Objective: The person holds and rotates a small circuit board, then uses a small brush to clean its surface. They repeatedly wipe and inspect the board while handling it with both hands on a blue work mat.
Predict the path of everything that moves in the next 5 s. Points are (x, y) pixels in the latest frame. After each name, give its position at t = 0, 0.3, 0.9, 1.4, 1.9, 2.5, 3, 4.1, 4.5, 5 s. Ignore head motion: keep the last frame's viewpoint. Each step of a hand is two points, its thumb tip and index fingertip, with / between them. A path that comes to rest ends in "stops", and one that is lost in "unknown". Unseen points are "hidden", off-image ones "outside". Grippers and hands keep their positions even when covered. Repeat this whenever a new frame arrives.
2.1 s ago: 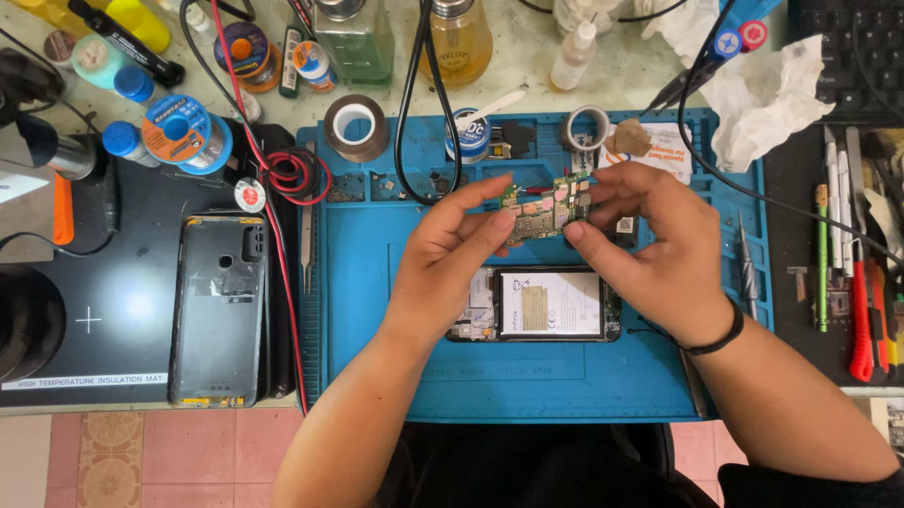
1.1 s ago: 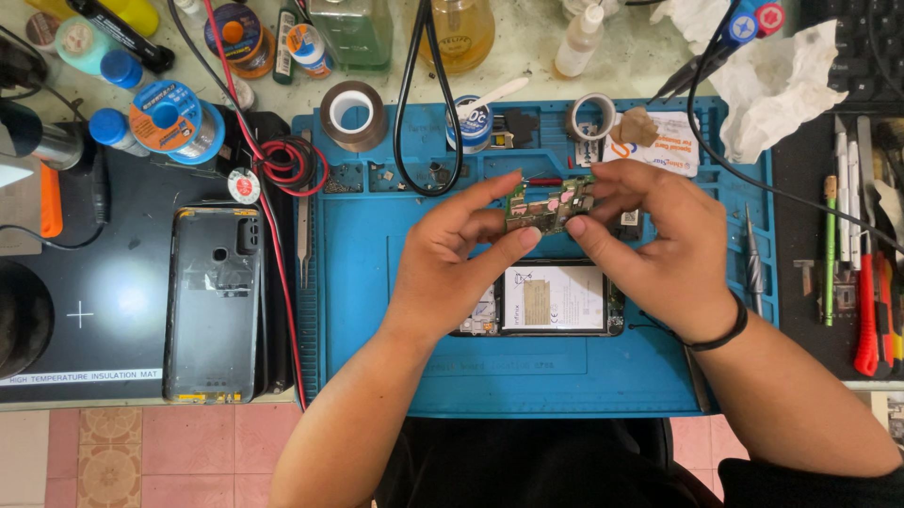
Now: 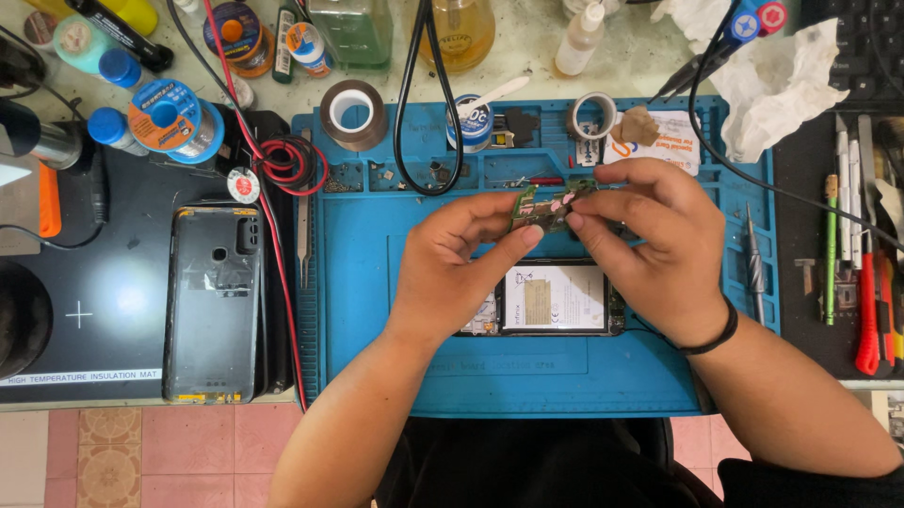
small green circuit board: (551, 207) (552, 209) (551, 210) (553, 209) (491, 169) (481, 171) (478, 172) (442, 166) (451, 168) (468, 174)
small square camera module: hidden hidden hidden hidden (561, 205) hidden hidden (512, 221) hidden hidden
left hand: (532, 239)/(525, 197) (538, 241)/(532, 204) (535, 239)/(529, 199) (537, 238)/(531, 202) (481, 192)/(462, 161) (469, 191)/(454, 164) (467, 193)/(453, 167) (436, 184)/(418, 162) (445, 187)/(428, 164) (457, 195)/(445, 168)
right hand: (575, 218)/(582, 204) (571, 220)/(585, 209) (574, 226)/(583, 209) (572, 222)/(588, 212) (579, 215)/(591, 208) (529, 203)/(523, 184) (519, 219)/(514, 198) (514, 187)/(510, 146) (524, 224)/(509, 167) (531, 212)/(522, 163)

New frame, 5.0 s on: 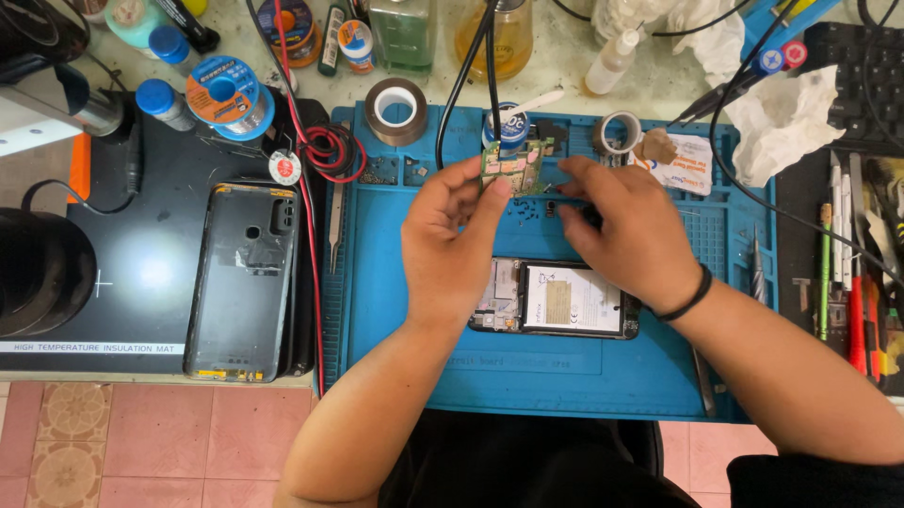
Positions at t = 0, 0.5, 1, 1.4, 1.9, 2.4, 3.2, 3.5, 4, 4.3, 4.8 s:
small green circuit board: (514, 168) (577, 206) (586, 206) (582, 209) (583, 205) (586, 206) (583, 207) (579, 206) (517, 166) (522, 174) (529, 174)
left hand: (503, 186)/(491, 162) (557, 218)/(551, 184) (563, 231)/(553, 173) (562, 234)/(554, 181) (563, 231)/(555, 182) (571, 237)/(567, 183) (569, 232)/(565, 188) (566, 229)/(562, 187) (506, 184)/(485, 155) (511, 186)/(494, 156) (518, 190)/(503, 160)
right hand: (565, 212)/(563, 164) (611, 218)/(629, 168) (618, 221)/(631, 177) (613, 222)/(628, 183) (615, 219)/(630, 180) (616, 213)/(628, 201) (608, 221)/(625, 207) (608, 226)/(626, 213) (592, 227)/(599, 218) (576, 213)/(580, 210) (571, 221)/(574, 217)

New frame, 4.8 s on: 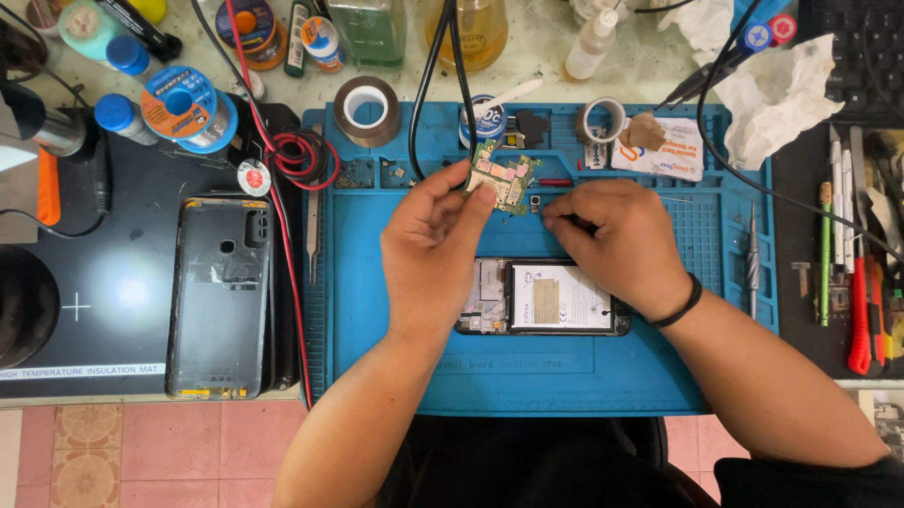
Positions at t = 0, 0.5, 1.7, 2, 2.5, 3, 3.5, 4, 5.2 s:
small green circuit board: (500, 178) (505, 182) (558, 203) (560, 203) stops
left hand: (489, 196)/(473, 165) (492, 197)/(477, 167) (542, 246)/(515, 168) (546, 247)/(521, 168) (544, 248)/(519, 169) (544, 249)/(522, 172) (547, 248)/(523, 169) (547, 249)/(528, 174) (535, 239)/(528, 173)
right hand: (550, 222)/(553, 217) (554, 218)/(556, 202) (579, 244)/(596, 159) (583, 247)/(596, 160) (590, 256)/(604, 156) (591, 255)/(605, 161) (590, 250)/(604, 156) (592, 247)/(605, 158) (590, 242)/(603, 158)

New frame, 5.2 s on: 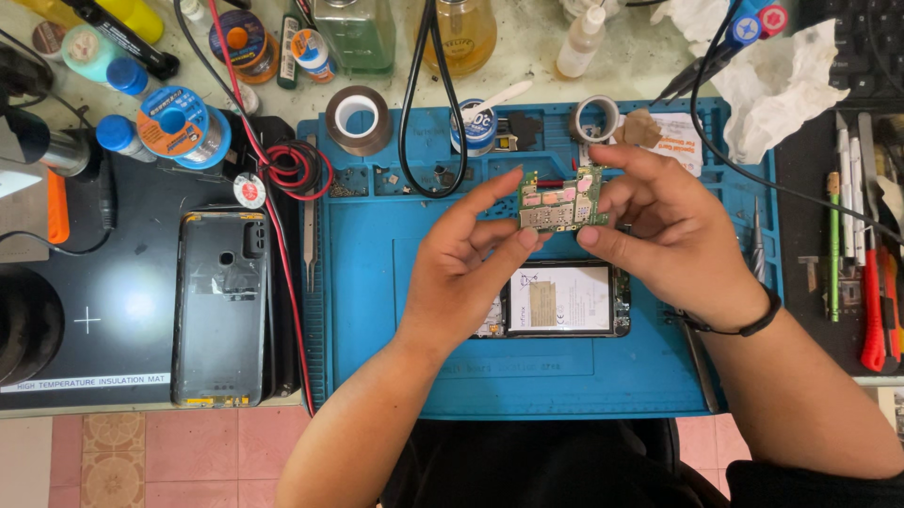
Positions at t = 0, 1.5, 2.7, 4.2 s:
small green circuit board: (561, 202) (564, 205) (546, 231) (559, 213)
left hand: (529, 241)/(520, 173) (537, 250)/(518, 175) (540, 266)/(551, 206) (536, 262)/(511, 169)
right hand: (587, 242)/(596, 155) (593, 247)/(601, 155) (544, 269)/(550, 209) (565, 258)/(579, 158)

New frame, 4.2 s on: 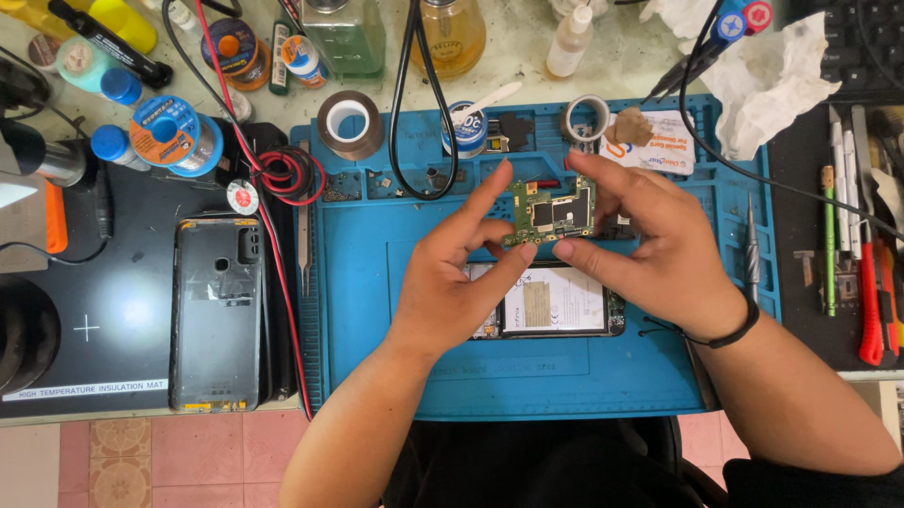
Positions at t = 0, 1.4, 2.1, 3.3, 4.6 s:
small green circuit board: (554, 212) (552, 225) (515, 232) (536, 247) (546, 259)
left hand: (531, 260)/(506, 168) (548, 271)/(545, 201) (478, 230)/(523, 196) (517, 281)/(517, 206) (529, 296)/(529, 226)
right hand: (560, 256)/(572, 157) (558, 268)/(570, 184) (522, 276)/(529, 179) (547, 285)/(544, 202) (574, 296)/(566, 212)

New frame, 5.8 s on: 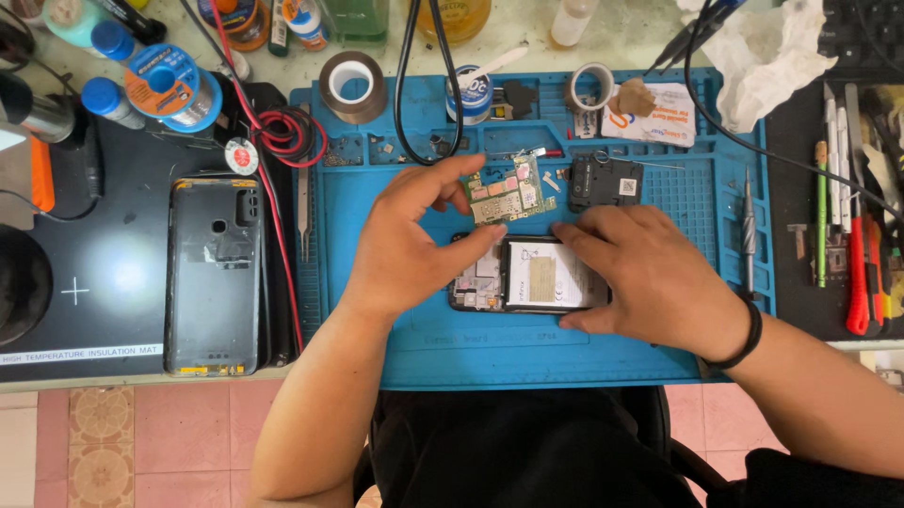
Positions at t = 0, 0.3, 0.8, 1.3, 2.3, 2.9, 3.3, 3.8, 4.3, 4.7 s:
small green circuit board: (507, 195) (491, 210) (510, 303) (484, 393) (441, 309) (552, 245) (554, 245) (554, 240) (551, 247) (558, 251)
opened phone body with white battery: (534, 275) (586, 306) (420, 241) (352, 208) (367, 224) stops
left hand: (496, 235)/(480, 160) (479, 245)/(472, 181) (499, 330)/(507, 279) (466, 428)/(474, 364) (436, 350)/(409, 274) (537, 288)/(539, 223) (539, 284)/(541, 219) (532, 278)/(536, 217) (530, 286)/(534, 221) (537, 290)/(544, 226)
right hand: (575, 327)/(555, 230) (651, 361)/(635, 250) (468, 294)/(485, 190) (344, 266)/(405, 196) (437, 253)/(434, 214) (581, 274)/(567, 212) (577, 259)/(573, 215) (776, 156)/(777, 135) (895, 107)/outside (894, 116)/outside

